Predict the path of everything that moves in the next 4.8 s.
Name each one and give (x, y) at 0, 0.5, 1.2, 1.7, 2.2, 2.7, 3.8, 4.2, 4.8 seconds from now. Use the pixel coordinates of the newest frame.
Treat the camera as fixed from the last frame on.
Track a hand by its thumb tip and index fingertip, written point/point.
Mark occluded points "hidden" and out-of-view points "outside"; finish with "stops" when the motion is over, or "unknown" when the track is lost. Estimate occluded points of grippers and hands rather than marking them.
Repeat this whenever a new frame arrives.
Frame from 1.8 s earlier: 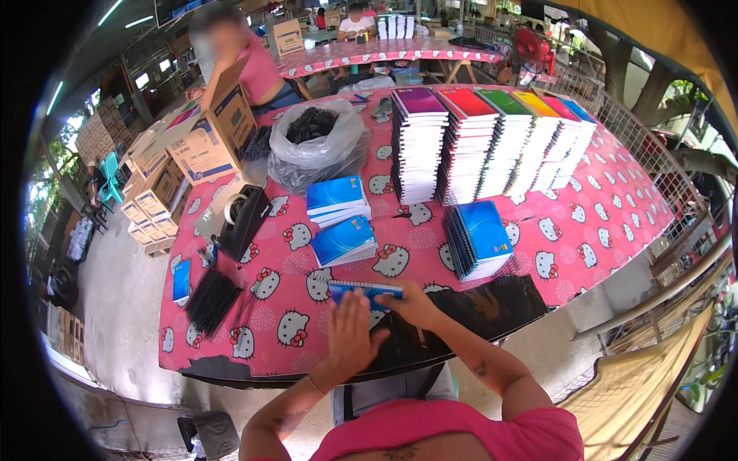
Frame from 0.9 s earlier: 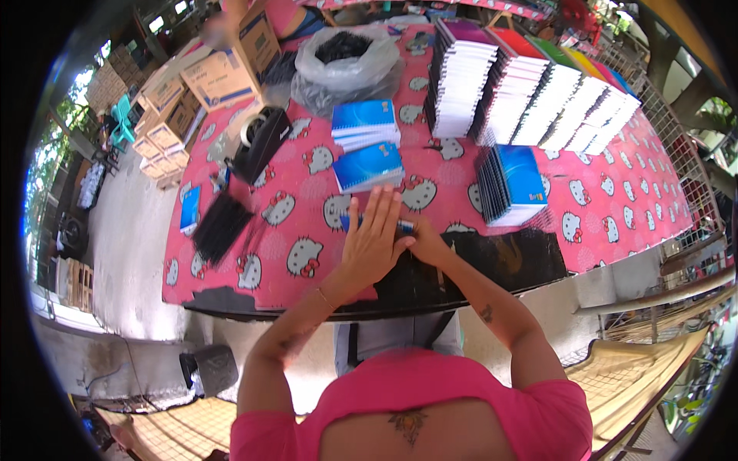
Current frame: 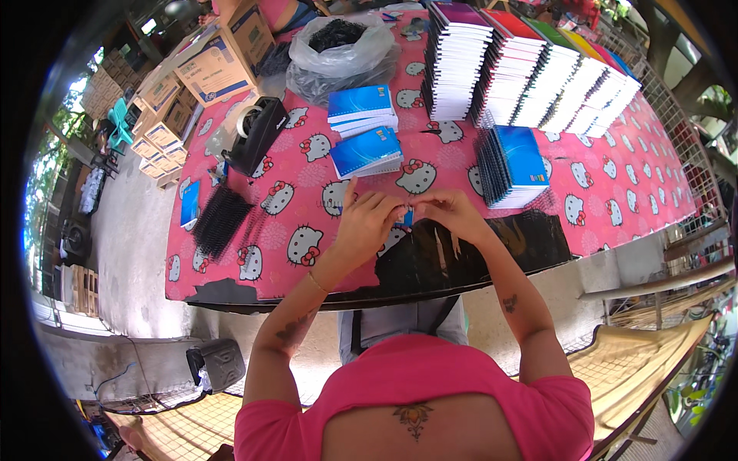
small blue notebook: (390, 216) (402, 194) (526, 153) stops
small blue notebook: (366, 151) (366, 151) (366, 151) (400, 186) (400, 204) (391, 206) (397, 220) stops
black spiral coil: (392, 204) (406, 185) (506, 155) stops
black spiral coil: hidden hidden hidden hidden hidden (262, 222) (329, 220) (294, 225) (310, 182)
left hand: (402, 212)/(399, 204) (403, 202)/(397, 193) (450, 121)/(452, 108) (374, 192)/(382, 179) (279, 203)/(263, 196) (290, 205)/(292, 198) (361, 213)/(360, 202) (381, 222)/(365, 194) (391, 234)/(361, 192)
right hand: (418, 210)/(412, 201) (425, 191)/(435, 172) (545, 156)/(561, 135) (414, 192)/(421, 157) (410, 205)/(411, 196) (402, 211)/(393, 197) (409, 219)/(399, 207) (405, 217)/(399, 203) (402, 214)/(395, 199)

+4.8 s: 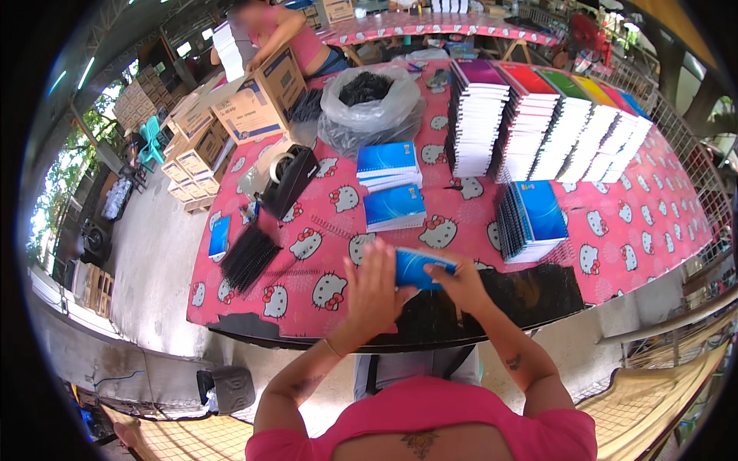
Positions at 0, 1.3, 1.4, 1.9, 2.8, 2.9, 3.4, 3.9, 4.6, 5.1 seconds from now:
small blue notebook: (420, 270) (423, 264) (418, 256) (427, 261) (424, 271) (426, 268) (549, 203) (541, 209) stops
small blue notebook: (394, 204) (394, 204) (394, 204) (394, 204) (394, 204) (394, 204) (394, 204) (399, 201) (425, 262) (426, 261)
black spiral coil: (344, 233) hidden hidden hidden (423, 263) (426, 262) (530, 207) (523, 211) stops
black spiral coil: (291, 273) (291, 273) (291, 273) (291, 273) (291, 273) (291, 273) (291, 273) (291, 273) (291, 273) (303, 247)
left hand: (415, 285)/(390, 246) (439, 284)/(418, 236) (440, 290)/(421, 243) (427, 271)/(425, 246) (426, 269)/(423, 259) (425, 272)/(423, 262) (520, 210)/(537, 206) (415, 222)/(421, 209) (382, 275)/(376, 249) (331, 246)/(329, 236)
right hand: (426, 268)/(420, 253) (425, 273)/(419, 266) (425, 271)/(419, 263) (422, 266)/(417, 258) (445, 268)/(445, 261) (445, 263)/(447, 257) (551, 241)/(570, 211) (573, 255)/(596, 227) (433, 263)/(442, 235) (430, 264)/(425, 249)

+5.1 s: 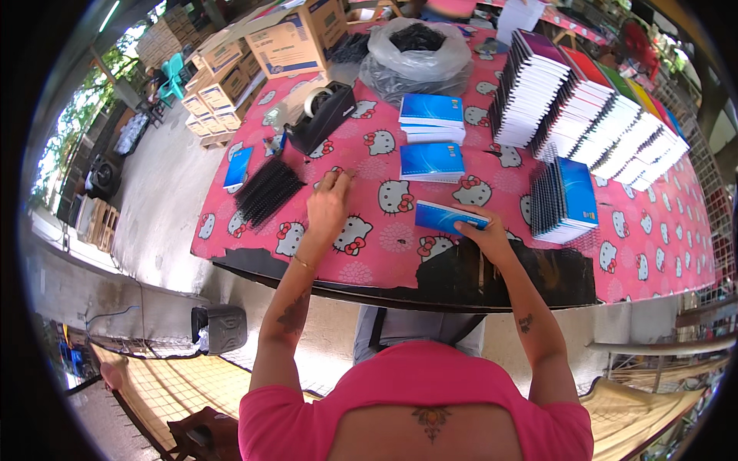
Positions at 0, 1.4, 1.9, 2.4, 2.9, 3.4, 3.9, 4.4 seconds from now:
black spiral coil: (329, 184) (381, 204) (416, 191) (409, 182) hidden hidden hidden (451, 212)
left hand: (353, 189)/(353, 178) (419, 215)/(420, 195) (443, 235)/(431, 185) (455, 236)/(442, 180) (448, 230)/(452, 200) (471, 254)/(467, 204) (466, 228)/(467, 208) (465, 226)/(466, 213)
right hand: (456, 224)/(452, 208) (456, 229)/(449, 214) (463, 227)/(458, 209) (462, 226)/(455, 211) (451, 226)/(447, 217) (455, 229)/(449, 213) (450, 231)/(447, 216) (481, 225)/(481, 221)

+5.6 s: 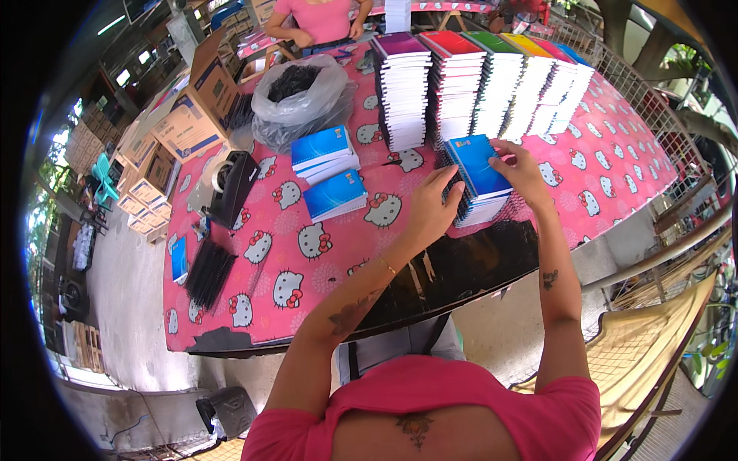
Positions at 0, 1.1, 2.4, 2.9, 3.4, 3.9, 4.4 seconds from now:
small blue notebook: (334, 194) (373, 244) (374, 251) (378, 239) (380, 242) stops
black spiral coil: (254, 248) (251, 269) (271, 240) (298, 233) (337, 226) (363, 236) (364, 233)
left hand: (461, 183)/(455, 166) (273, 254)/(265, 249) (352, 249)/(333, 223) (376, 262)/(345, 228) (380, 245)/(341, 201) (377, 256)/(359, 229) (378, 246)/(363, 222)
right hand: (491, 160)/(493, 142) (385, 241)/(379, 231) (383, 246)/(377, 234) (392, 242)/(387, 226) (386, 240)/(379, 222) (385, 248)/(377, 235) (383, 248)/(375, 240)

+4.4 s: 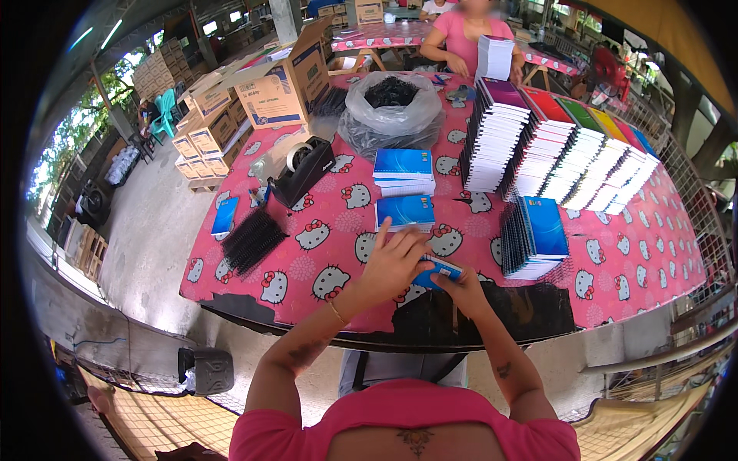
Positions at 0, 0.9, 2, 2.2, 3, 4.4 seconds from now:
small blue notebook: (434, 272) (415, 269) (487, 233) (553, 205) (546, 223) (544, 224)
small blue notebook: (405, 211) (405, 211) (405, 211) (405, 211) (405, 211) (432, 274)
black spiral coil: (434, 257) (415, 258) (478, 236) (530, 205) hidden (527, 225)
left hand: (432, 272)/(426, 246) (444, 300)/(437, 257) (462, 247)/(473, 236) (524, 220)/(537, 217) (548, 203)/(529, 202) (278, 249)/(272, 235)
right hand: (434, 276)/(428, 265) (428, 281)/(424, 261) (506, 257)/(523, 237) (548, 253)/(571, 226) (535, 230)/(543, 222) (440, 277)/(447, 259)

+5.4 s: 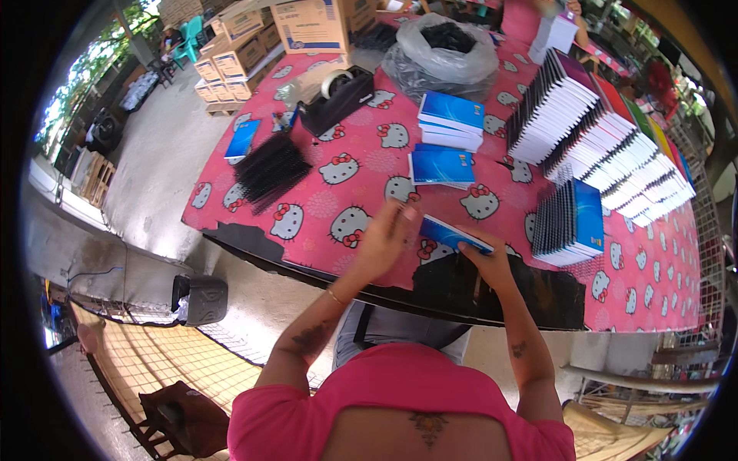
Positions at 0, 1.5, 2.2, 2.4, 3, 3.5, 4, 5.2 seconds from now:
small blue notebook: (454, 237) (473, 236) (471, 234) (464, 238) (449, 231) (467, 238) (460, 239) (603, 218)
black spiral coil: (390, 219) (403, 174) (460, 216) (439, 215) hidden hidden (455, 227) (586, 211)
left hand: (407, 212)/(407, 208) (453, 248)/(441, 197) (458, 283)/(468, 221) (460, 249)/(463, 189) (470, 268)/(472, 219) (465, 239)/(472, 220) (466, 244)/(470, 232) (426, 185)/(438, 176)
right hand: (459, 246)/(456, 228) (472, 241)/(470, 222) (476, 240)/(472, 225) (458, 243)/(453, 228) (452, 246)/(449, 228) (462, 245)/(463, 228) (482, 244)/(482, 240) (550, 244)/(562, 223)

